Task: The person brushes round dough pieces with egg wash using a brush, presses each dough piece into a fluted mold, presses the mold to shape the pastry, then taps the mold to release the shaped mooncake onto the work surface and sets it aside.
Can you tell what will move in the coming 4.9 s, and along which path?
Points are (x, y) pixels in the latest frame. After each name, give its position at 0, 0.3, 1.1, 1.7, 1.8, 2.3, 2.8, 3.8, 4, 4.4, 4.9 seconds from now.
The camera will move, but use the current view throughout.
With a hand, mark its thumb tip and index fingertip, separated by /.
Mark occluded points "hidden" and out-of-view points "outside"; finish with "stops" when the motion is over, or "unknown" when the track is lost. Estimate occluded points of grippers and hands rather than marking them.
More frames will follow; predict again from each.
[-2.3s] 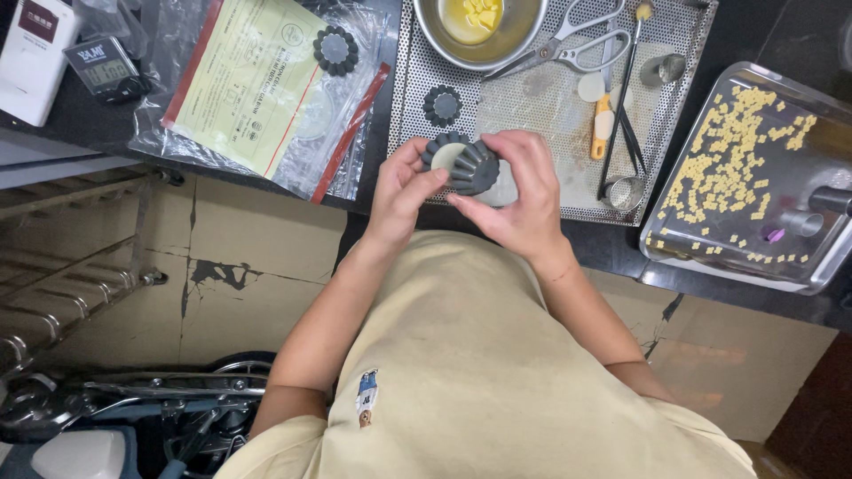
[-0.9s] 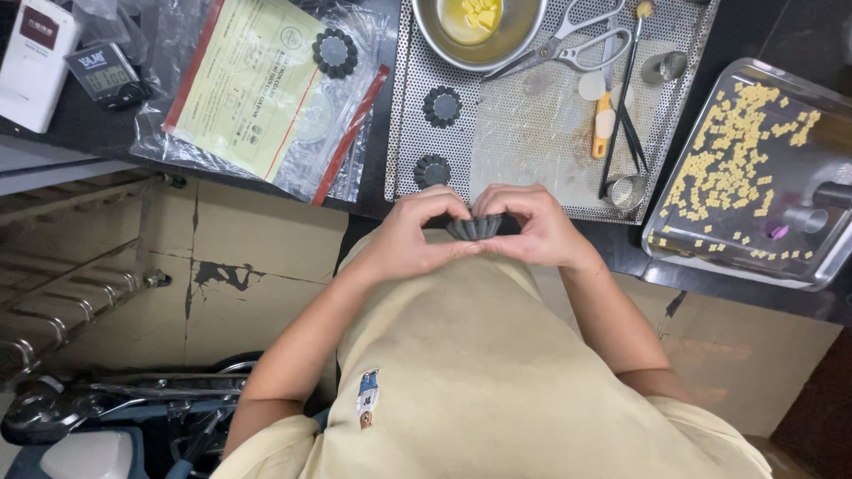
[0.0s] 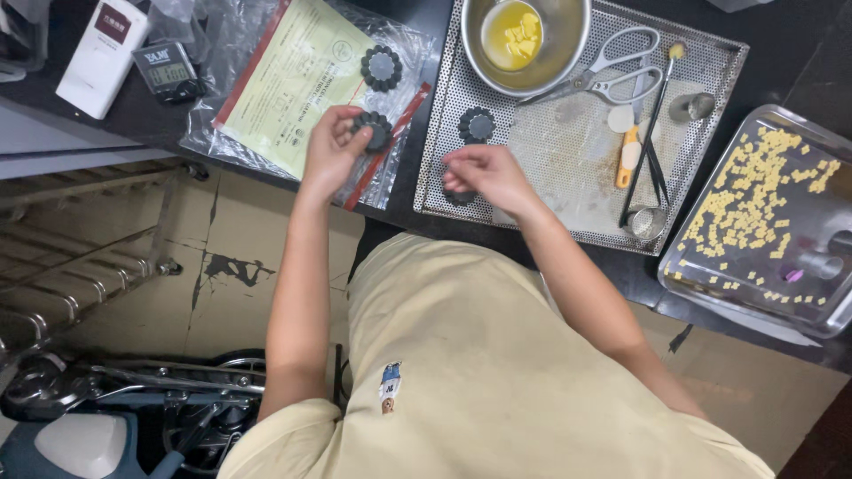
long black-handled brush: (650, 136) (650, 136) (650, 136) (650, 136) (650, 136) (650, 136) (650, 136) hidden hidden (519, 92) (727, 73)
dark fluted mold: (371, 130) (338, 69) (342, 61) stops
round dough piece: hidden hidden hidden hidden (364, 151) (491, 172) (576, 177) (550, 175) (542, 166) stops
round dough piece: hidden hidden hidden hidden hidden (475, 157) (469, 131) (452, 92) stops
left hand: (367, 131)/(357, 111) (346, 70)/(331, 52) (365, 144)/(360, 139) (358, 140)/(352, 129) (359, 149)/(356, 134) (474, 164)/(477, 140) (473, 135)/(467, 120) (521, 184)/(528, 162) (512, 187)/(520, 168) (522, 189)/(521, 166) (515, 174)/(517, 155)
right hand: (453, 164)/(444, 162) (386, 139)/(385, 144) (332, 137)/(324, 115) (366, 156)/(363, 144) (390, 160)/(386, 145) (498, 173)/(500, 155) (566, 177)/(568, 165) (666, 130)/(668, 113) (613, 95)/(615, 71) (559, 68)/(562, 62) (643, 59)/(644, 52)

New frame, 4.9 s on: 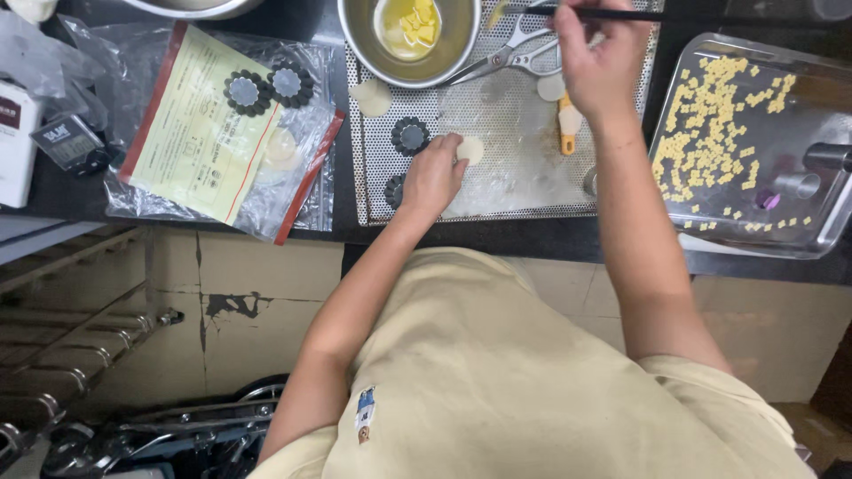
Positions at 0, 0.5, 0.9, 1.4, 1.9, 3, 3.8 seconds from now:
long black-handled brush: (639, 16) (512, 17) (608, 128) (597, 170) (633, 167) (564, 165) (589, 141)
left hand: (464, 162)/(460, 142) (458, 158)/(454, 149) (455, 149)/(445, 147) (452, 150)/(443, 148) (460, 155)/(451, 142) (453, 150)/(449, 147) (359, 100)/(351, 75)
right hand: (552, 19)/(551, 12) (441, 30)/(444, 24) (531, 125)/(533, 122) (526, 160)/(527, 158) (564, 152)/(566, 149) (514, 162)/(516, 158) (534, 150)/(533, 150)

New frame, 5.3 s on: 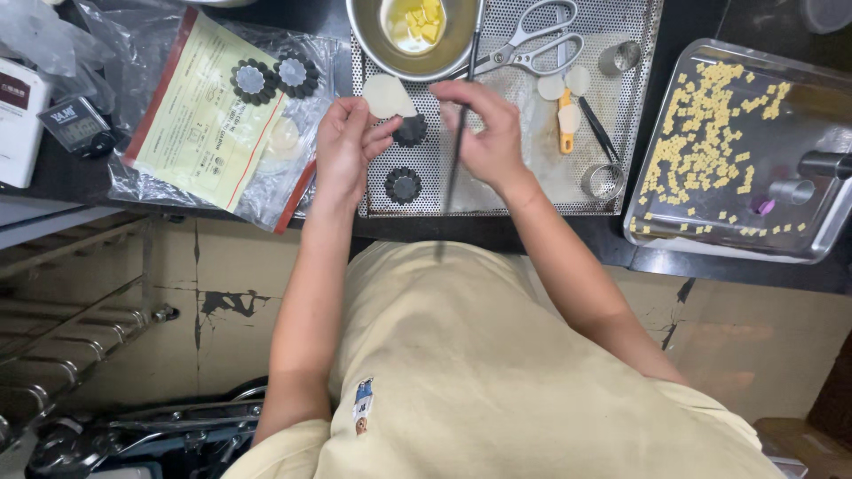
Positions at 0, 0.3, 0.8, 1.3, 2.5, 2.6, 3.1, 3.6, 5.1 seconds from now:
long black-handled brush: (461, 126) (427, 122) (508, 55) (591, 67) (552, 211) (552, 215) (571, 202) (607, 80) (604, 179)
round dough piece: (386, 97) (385, 115) (357, 135) (484, 178) (469, 177) stops
left hand: (362, 103)/(369, 106) (368, 115)/(374, 115) (353, 138)/(354, 137) (479, 176)/(474, 175) (445, 168)/(444, 169) (445, 167)/(444, 168) (446, 168)/(445, 167) (456, 169)/(451, 168) (450, 174)/(444, 173)
right hand: (446, 109)/(442, 97) (411, 120)/(416, 111) (458, 26)/(444, 13) (508, 56)/(505, 55) (507, 194)/(506, 189) (508, 197)/(505, 191) (511, 185)/(509, 183) (534, 59)/(531, 60) (534, 172)/(532, 176)

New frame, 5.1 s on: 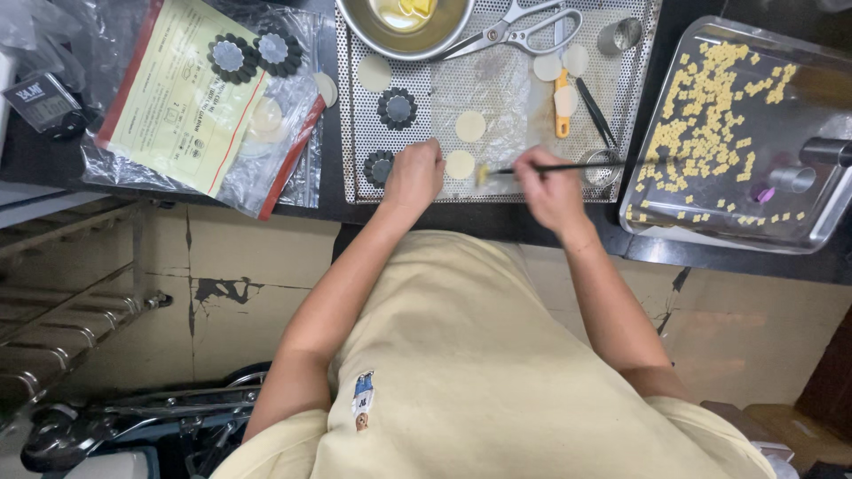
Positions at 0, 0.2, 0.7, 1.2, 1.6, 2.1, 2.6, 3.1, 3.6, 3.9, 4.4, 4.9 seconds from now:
long black-handled brush: (599, 165) (597, 101) (525, 69) stops
dark fluted mold: (397, 108) (397, 108) (407, 118) (416, 129) (419, 126) (406, 121) (389, 121) stops
dark fluted mold: (379, 168) (379, 168) (379, 168) (379, 168) (379, 168) (379, 168) (386, 168) (388, 184) (400, 183) (384, 169) (407, 157) (409, 155)
round dough piece: (470, 126) (470, 126) (470, 124) (470, 131) (454, 162) (470, 132) (482, 130) (489, 129) (488, 129) (481, 135) (427, 159) (424, 161)
left hand: (442, 160)/(436, 158) (419, 159)/(410, 147) (411, 136)/(399, 100) (410, 153)/(412, 145) (417, 137)/(424, 133) (409, 110)/(407, 106) (406, 183)/(393, 146) (385, 197)/(418, 151) (429, 212)/(415, 153) (405, 159)/(402, 153) (395, 146)/(411, 143) (429, 166)/(426, 145)
right hand: (528, 157)/(526, 161) (573, 109)/(581, 124) (470, 132)/(484, 112) (488, 137)/(489, 129) (477, 162)/(477, 153) (491, 129)/(493, 122) (499, 127)/(502, 121) (505, 127)/(506, 122) (504, 129)/(506, 124) (495, 138)/(495, 131) (449, 151)/(447, 142) (445, 156)/(446, 142)

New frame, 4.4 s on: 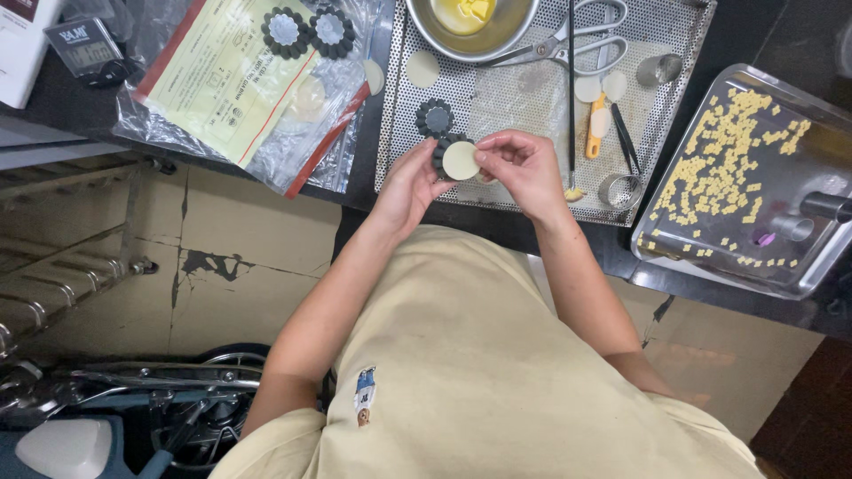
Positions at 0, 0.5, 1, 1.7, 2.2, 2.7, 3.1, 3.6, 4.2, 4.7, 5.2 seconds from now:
dark fluted mold: (434, 118) (434, 118) (434, 118) (434, 118) (434, 118) (434, 118) (434, 118) (434, 118) (434, 118) (435, 122) (494, 155)
dark fluted mold: (451, 156) (456, 154) (469, 163) (463, 159) (464, 166) (466, 170) (471, 170) (466, 169) (411, 169) (379, 169) (427, 160)
round dough piece: (461, 161) (459, 162) (466, 176) (466, 173) (469, 180) (474, 182) (475, 185) (471, 181) (417, 178) (383, 164) (440, 160)
left hand: (428, 144)/(443, 143) (460, 168)/(458, 147) (443, 158)/(456, 155) (460, 169)/(462, 154) (464, 178)/(465, 161) (435, 165)/(459, 158) (453, 176)/(467, 162) (466, 194)/(466, 162) (413, 183)/(413, 162) (357, 162)/(366, 152) (400, 159)/(416, 143)
right hand: (479, 156)/(478, 147) (476, 160)/(479, 147) (466, 166)/(476, 144) (478, 188)/(475, 138) (484, 182)/(478, 148) (482, 179)/(478, 147) (488, 178)/(479, 147) (484, 196)/(477, 144) (458, 142)/(464, 108) (437, 139)/(446, 100) (505, 182)/(488, 129)

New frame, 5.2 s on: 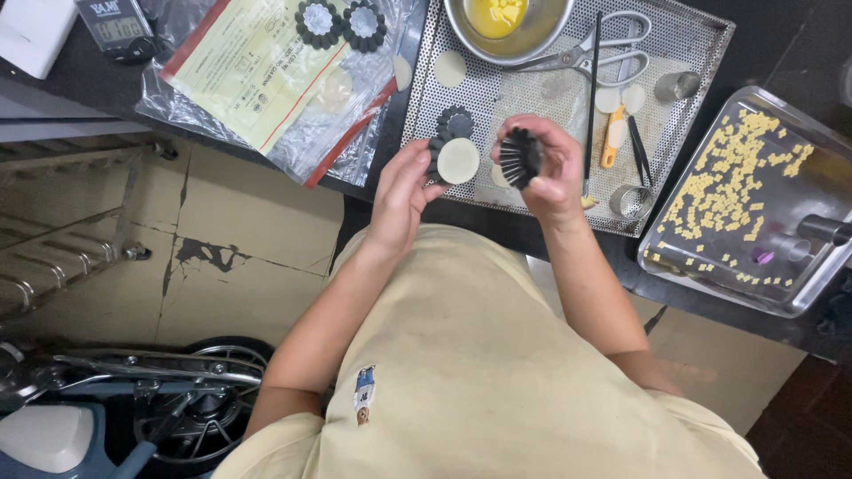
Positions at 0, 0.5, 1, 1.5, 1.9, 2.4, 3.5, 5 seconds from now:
long black-handled brush: (592, 110) (592, 110) (592, 110) (592, 110) (592, 110) (592, 110) (588, 104) (610, 96)
dark fluted mold: (363, 24) (363, 24) (363, 24) (363, 24) (363, 24) (363, 24) hidden (505, 110)
dark fluted mold: (519, 157) (493, 162) (476, 165) (513, 243) (499, 238) (479, 192) (435, 167) (435, 167)
dark fluted mold: (443, 160) (462, 157) (460, 170) (512, 235) (499, 228) hidden hidden hidden
left hand: (419, 157)/(435, 142) (441, 163)/(464, 146) (485, 196)/(480, 161) (500, 265)/(493, 233) (493, 259)/(484, 228) (475, 207)/(474, 177) unknown
right hand: (525, 185)/(510, 133) (481, 190)/(504, 135) (474, 202)/(496, 145) (512, 254)/(524, 234) (499, 253)/(514, 230) (487, 216)/(486, 177) (584, 124)/(601, 124) (505, 176)/(509, 169)

